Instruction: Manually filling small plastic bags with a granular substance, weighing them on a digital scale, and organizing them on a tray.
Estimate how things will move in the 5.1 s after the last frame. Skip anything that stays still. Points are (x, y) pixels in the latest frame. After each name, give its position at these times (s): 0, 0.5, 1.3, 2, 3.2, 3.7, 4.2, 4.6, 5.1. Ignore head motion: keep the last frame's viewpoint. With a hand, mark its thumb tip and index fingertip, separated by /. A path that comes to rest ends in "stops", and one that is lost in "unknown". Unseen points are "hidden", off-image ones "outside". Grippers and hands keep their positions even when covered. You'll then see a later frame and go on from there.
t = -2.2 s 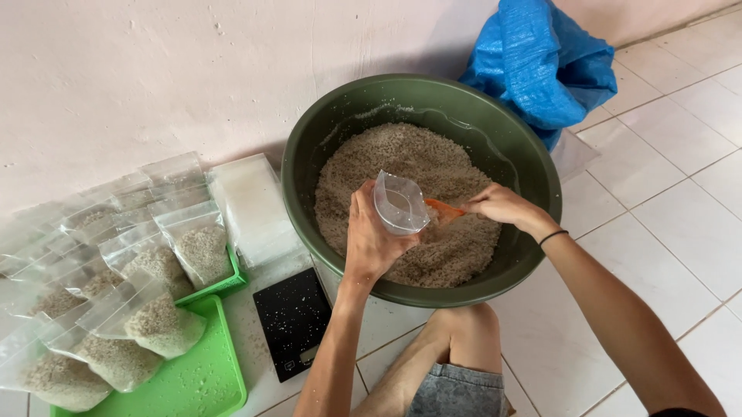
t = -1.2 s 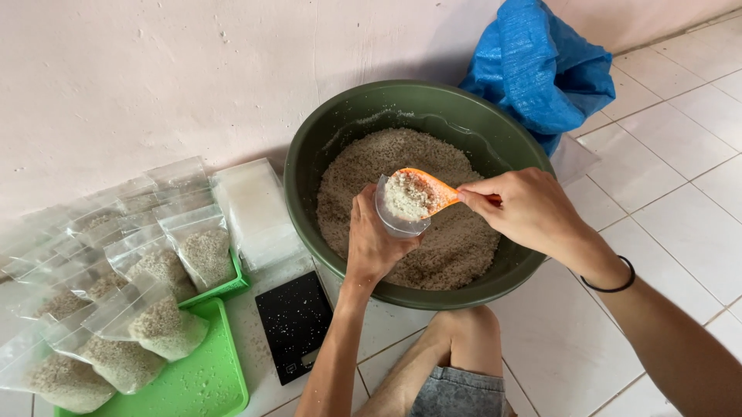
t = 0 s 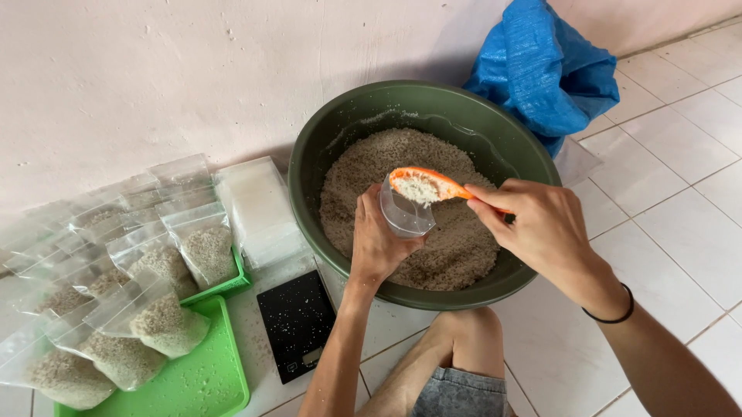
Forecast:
orange plastic spoon: (445, 186) (463, 154) (445, 219) (459, 183) (440, 193) (457, 167) (445, 188) (444, 214) (466, 172)
right hand: (480, 201)/(467, 190) (493, 175)/(483, 165) (464, 208)/(475, 223) (494, 184)/(491, 187) (470, 206)/(462, 202) (488, 184)/(481, 179) (467, 190)/(467, 200) (459, 205)/(461, 207) (504, 172)/(495, 173)

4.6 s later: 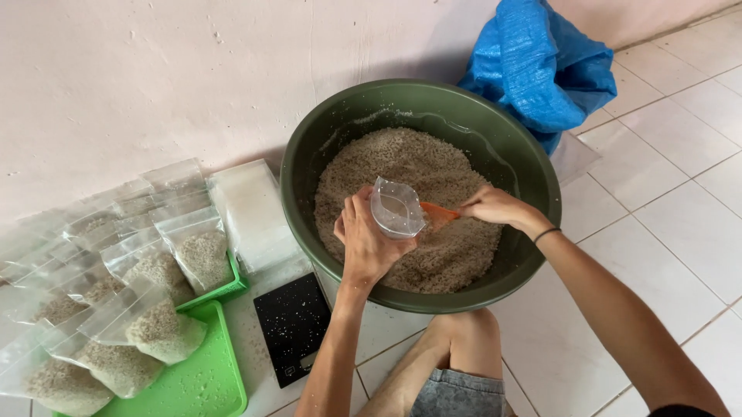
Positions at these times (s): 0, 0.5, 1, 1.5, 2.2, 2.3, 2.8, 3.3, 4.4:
orange plastic spoon: (442, 213) (462, 172) (435, 200) (428, 193) (458, 199) (443, 206) (445, 209) (451, 181) (447, 220)
right hand: (457, 204)/(459, 206) (500, 170)/(491, 171) (467, 202)/(462, 196) (468, 209)/(457, 203) (478, 195)/(485, 205) (465, 202)/(472, 212) (467, 206)/(469, 209) (487, 177)/(481, 177) (468, 220)/(466, 211)

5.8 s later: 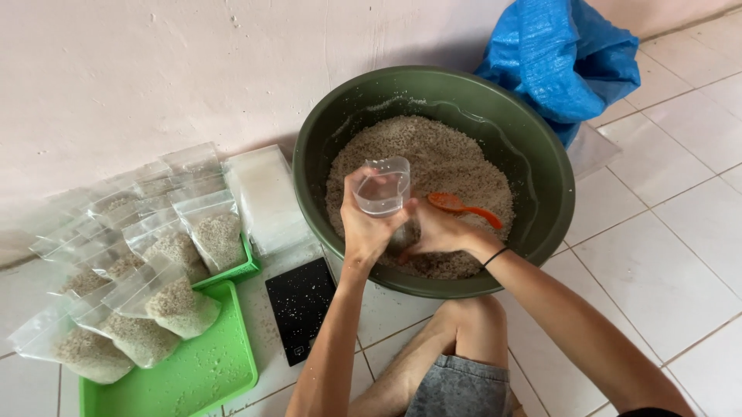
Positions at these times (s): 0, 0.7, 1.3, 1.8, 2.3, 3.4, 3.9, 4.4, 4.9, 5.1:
orange plastic spoon: (461, 207) (461, 207) (461, 207) (461, 207) (461, 207) (444, 155) (459, 182) (455, 159) (427, 177) (418, 180)
clear plastic zip bag: (386, 199) (395, 194) (392, 202) (386, 184) (388, 194) (387, 195) (389, 197) (390, 197) (392, 202) (393, 204)
left hand: (418, 206)/(377, 174) (322, 189)/(313, 182) (338, 202)/(328, 182) (413, 223)/(352, 155) (408, 223)/(378, 169) (409, 224)/(377, 177) (412, 231)/(376, 172) (422, 226)/(373, 171) stops
right hand: (401, 264)/(386, 217) (410, 182)/(408, 186) (407, 189)/(399, 192) (393, 191)/(391, 195) (493, 198)/(493, 203) (443, 166)/(451, 179) (474, 194)/(478, 214) (500, 163)/(500, 188) (467, 178)/(473, 197) (462, 187)/(461, 188)

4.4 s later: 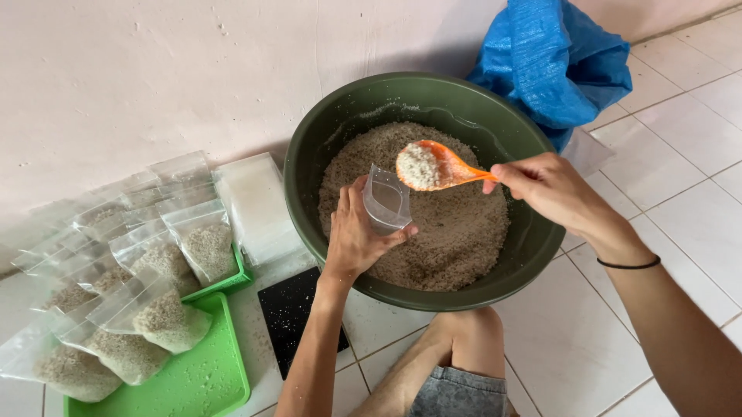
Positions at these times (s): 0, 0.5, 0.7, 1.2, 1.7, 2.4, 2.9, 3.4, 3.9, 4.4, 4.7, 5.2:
orange plastic spoon: (453, 169) (426, 186) (418, 189) (416, 184) (415, 182) (438, 151) (453, 183) (438, 200) (463, 158) (423, 182) (428, 180) (453, 140)
right hand: (496, 167)/(496, 193) (463, 183)/(470, 202) (459, 191)/(457, 192) (458, 192)/(452, 189) (459, 200)/(453, 195) (474, 171)/(465, 170) (469, 183)/(476, 192) (459, 195)/(469, 211) (503, 165)/(489, 180) (458, 200)/(459, 195) (465, 195)/(462, 194) (481, 170)/(479, 167)

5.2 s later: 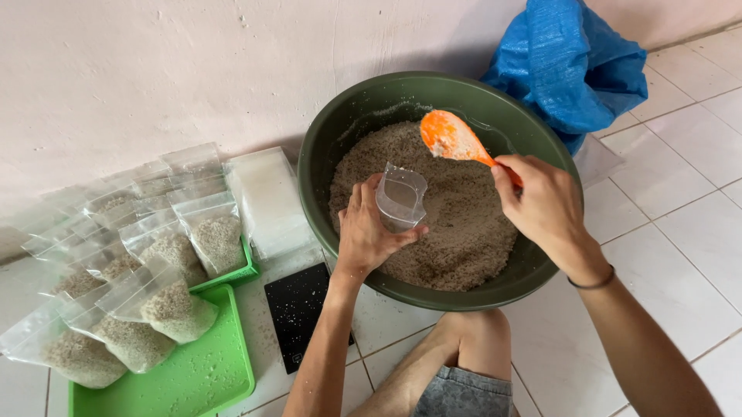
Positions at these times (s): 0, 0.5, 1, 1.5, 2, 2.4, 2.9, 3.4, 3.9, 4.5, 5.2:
orange plastic spoon: (467, 144) (460, 224) stops
clear plastic zip bag: (401, 198) (400, 198) (384, 202) (396, 207) (403, 183) (401, 186) (273, 275) (285, 296) (285, 301) (294, 294) (294, 294)
left hand: (429, 233)/(383, 176) (426, 236)/(382, 176) (347, 198)/(330, 170) (344, 208)/(335, 184) (365, 193)/(366, 176) (372, 193)/(371, 187) (247, 277)/(245, 277) (269, 302)/(266, 305) (263, 313)/(262, 308) (254, 327)/(265, 316) (261, 329)/(267, 321)
right hand: (493, 175)/(491, 172) (444, 209)/(433, 183) (409, 181)/(400, 187) (419, 189)/(415, 197) (432, 153)/(429, 163) (426, 148)/(425, 161) (307, 235)/(304, 247) (307, 272)/(297, 281) (311, 286)/(296, 277) (342, 296)/(335, 291) (340, 297)/(332, 293)

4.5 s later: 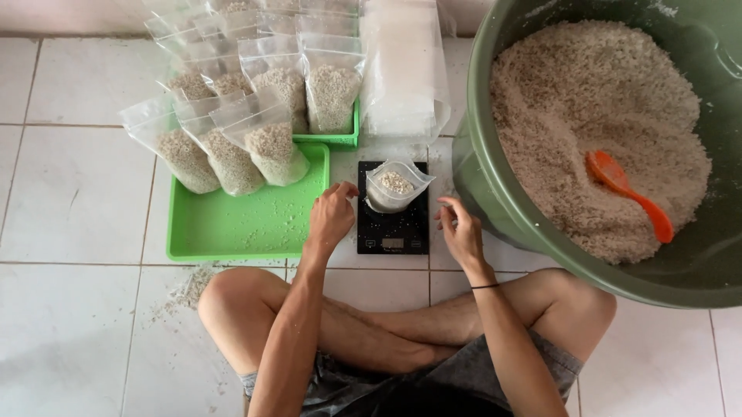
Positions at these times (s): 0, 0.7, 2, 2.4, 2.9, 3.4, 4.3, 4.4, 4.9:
orange plastic spoon: (626, 190) (626, 190) (626, 190) (626, 190) (626, 190) (626, 190) (655, 153) (667, 152) outside
clear plastic zip bag: (394, 186) (394, 186) (481, 130) (608, 98) (602, 114) (599, 117) (605, 119) (606, 121) (611, 131)
left hand: (343, 203)/(355, 197) (347, 207)/(354, 202) (559, 185)/(494, 98) (651, 153)/(636, 77) (626, 164)/(616, 97) (624, 165)/(605, 103) (606, 169)/(601, 95) (608, 171)/(600, 96) (614, 179)/(591, 100)
right hand: (444, 209)/(438, 201) (440, 209)/(433, 202) (513, 203)/(534, 207) (662, 164)/(671, 176) (657, 175)/(661, 188) (628, 170)/(650, 194) (672, 163)/(666, 163) (692, 163)/(688, 164) outside

